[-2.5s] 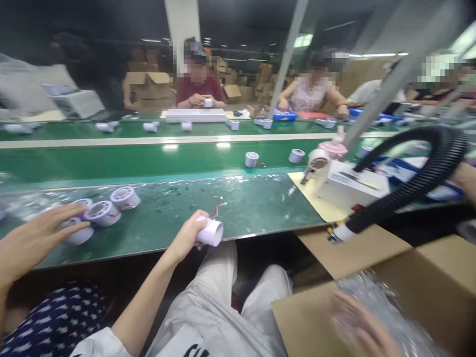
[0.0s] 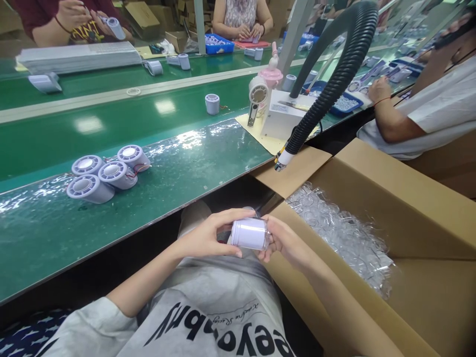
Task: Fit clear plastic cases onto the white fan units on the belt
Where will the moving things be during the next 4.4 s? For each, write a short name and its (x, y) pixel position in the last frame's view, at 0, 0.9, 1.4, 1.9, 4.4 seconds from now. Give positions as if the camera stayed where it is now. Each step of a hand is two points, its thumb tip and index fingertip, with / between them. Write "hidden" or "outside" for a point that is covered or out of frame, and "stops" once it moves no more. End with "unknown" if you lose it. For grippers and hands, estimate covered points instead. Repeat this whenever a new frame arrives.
white fan unit with wires: (248, 234) (253, 223) (272, 185) (261, 204) (189, 109)
white fan unit with wires: (134, 158) (134, 158) (134, 158) (134, 158) (135, 175)
clear plastic case: (252, 234) (255, 224) (274, 188) (263, 206) (190, 111)
left hand: (244, 260)/(256, 213) (249, 238)/(254, 197) (276, 186)/(278, 171) (261, 212)/(263, 189) (137, 172)/(133, 163)
right hand: (263, 220)/(257, 230) (257, 242)/(262, 212) (272, 196)/(283, 187) (267, 224)/(269, 198) (301, 208)/(286, 208)

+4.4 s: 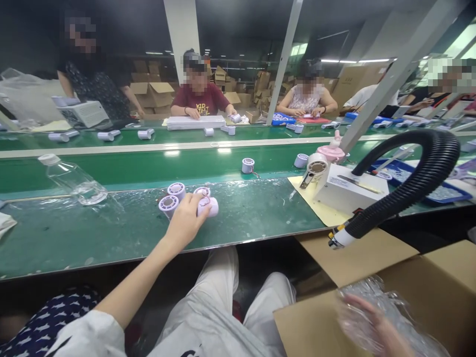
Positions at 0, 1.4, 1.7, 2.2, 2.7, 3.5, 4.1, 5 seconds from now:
white fan unit with wires: (207, 206) (293, 300) (292, 300) (295, 307) (299, 312) (295, 311) (295, 306) (262, 194)
clear plastic case: (356, 315) (302, 305) (298, 306) (299, 312) (302, 316) (299, 316) (297, 309) (264, 196)
left hand: (208, 204)/(206, 195) (294, 329)/(305, 286) (291, 325)/(299, 279) (287, 338)/(309, 287) (288, 341)/(310, 290) (286, 341)/(309, 288) (291, 322)/(303, 279) (267, 195)/(262, 187)
right hand: (367, 311)/(341, 299) (314, 305)/(313, 316) (303, 333)/(305, 304) (311, 334)/(311, 299) (323, 318)/(313, 305) (316, 294)/(294, 321) (303, 335)/(303, 293) (392, 317)/(379, 309)

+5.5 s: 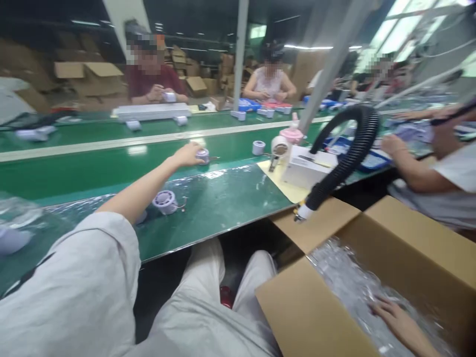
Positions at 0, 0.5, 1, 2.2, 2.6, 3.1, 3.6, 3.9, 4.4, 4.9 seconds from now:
white fan unit with wires: (202, 156) (261, 169) stops
white fan unit with wires: (165, 202) (185, 205) (256, 272) (273, 264) (295, 234) (296, 231) (290, 268) (288, 295) (284, 300) (285, 301)
clear plastic case: (202, 157) (263, 152) stops
clear plastic case: hidden (331, 286) (274, 280) (280, 270) (297, 238) (297, 234) (294, 272) (293, 298) (288, 303) (288, 304)
left hand: (207, 169)/(202, 158) (190, 199)/(191, 202) (264, 271)/(265, 265) (269, 271)/(271, 243) (301, 227)/(299, 225) (302, 223)/(297, 222) (281, 288)/(288, 246) (277, 326)/(295, 273) (270, 335)/(296, 277) (268, 334)/(295, 278)

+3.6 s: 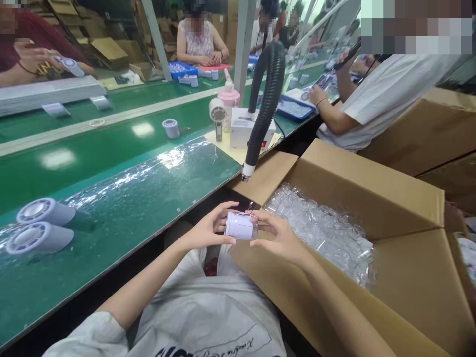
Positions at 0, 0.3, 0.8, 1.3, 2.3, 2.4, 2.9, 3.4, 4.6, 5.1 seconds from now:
white fan unit with wires: (239, 226) (237, 248) (235, 254) (236, 255) (237, 252) (237, 252) (243, 202) (240, 205) (150, 137) (160, 134)
clear plastic case: (245, 227) (244, 249) (240, 255) (241, 255) (241, 252) (241, 253) (245, 203) (242, 206) (152, 140) (161, 136)
left hand: (236, 245)/(239, 207) (235, 276)/(244, 228) (229, 287)/(241, 231) (227, 287)/(240, 233) (228, 280)/(238, 229) (228, 279)/(238, 230) (240, 208)/(244, 189) (235, 211)/(242, 191) (170, 130)/(166, 128) (54, 206)/(20, 219)
right hand: (249, 243)/(249, 220) (249, 268)/(246, 238) (249, 263)/(246, 239) (251, 237)/(244, 252) (245, 269)/(238, 234) (248, 270)/(240, 235) (247, 214)/(251, 198) (245, 215)/(244, 198) (282, 223)/(280, 216) unknown

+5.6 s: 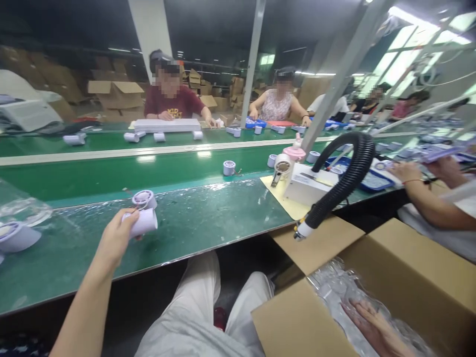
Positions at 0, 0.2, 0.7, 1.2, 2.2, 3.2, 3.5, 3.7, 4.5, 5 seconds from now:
white fan unit with wires: (141, 222) (185, 239) (253, 286) (265, 291) (279, 311) (275, 317) (275, 321) (273, 320) (272, 323) (273, 328)
clear plastic case: (356, 309) (357, 296) (295, 312) (282, 303) (289, 316) (284, 324) (284, 327) (282, 326) (281, 328) (283, 333)
left hand: (141, 213)/(145, 214) (191, 224)/(195, 226) (273, 269)/(269, 282) (281, 300)/(281, 289) (280, 344)/(295, 302) (267, 355)/(290, 294) outside/(290, 297) outside/(290, 297) outside/(287, 298) outside/(290, 302)
right hand: (354, 299)/(353, 302) (370, 300)/(356, 294) (307, 316)/(286, 285) (280, 314)/(279, 321) (299, 305)/(307, 341) (288, 354)/(291, 315) (291, 350)/(291, 311) (292, 343)/(289, 309) (300, 318)/(288, 320) (302, 320)/(287, 326)

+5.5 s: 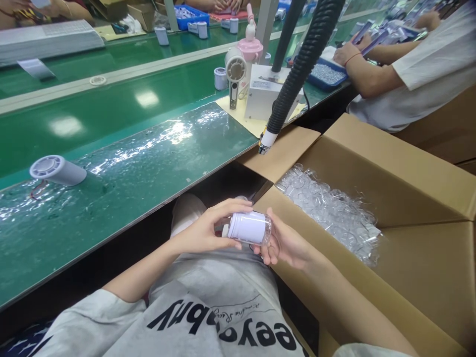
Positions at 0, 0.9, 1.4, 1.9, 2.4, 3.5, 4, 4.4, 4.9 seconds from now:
white fan unit with wires: (248, 227) (247, 229) (247, 233) (247, 231) (248, 235) (248, 237) (244, 237) (246, 238) (249, 232)
clear plastic case: (252, 228) (250, 230) (249, 233) (249, 232) (250, 236) (250, 238) (251, 238) (249, 239) (251, 233)
left hand: (241, 251)/(254, 211) (237, 248)/(249, 207) (236, 251)/(250, 207) (251, 245)/(252, 218) (240, 253)/(249, 207) stops
right hand: (264, 206)/(248, 236) (254, 248)/(247, 220) (254, 250)/(247, 218) (253, 253)/(248, 220) (255, 253)/(249, 221) (256, 257)/(247, 222) (258, 257)/(251, 225) (256, 259)/(248, 224) (260, 249)/(256, 209)

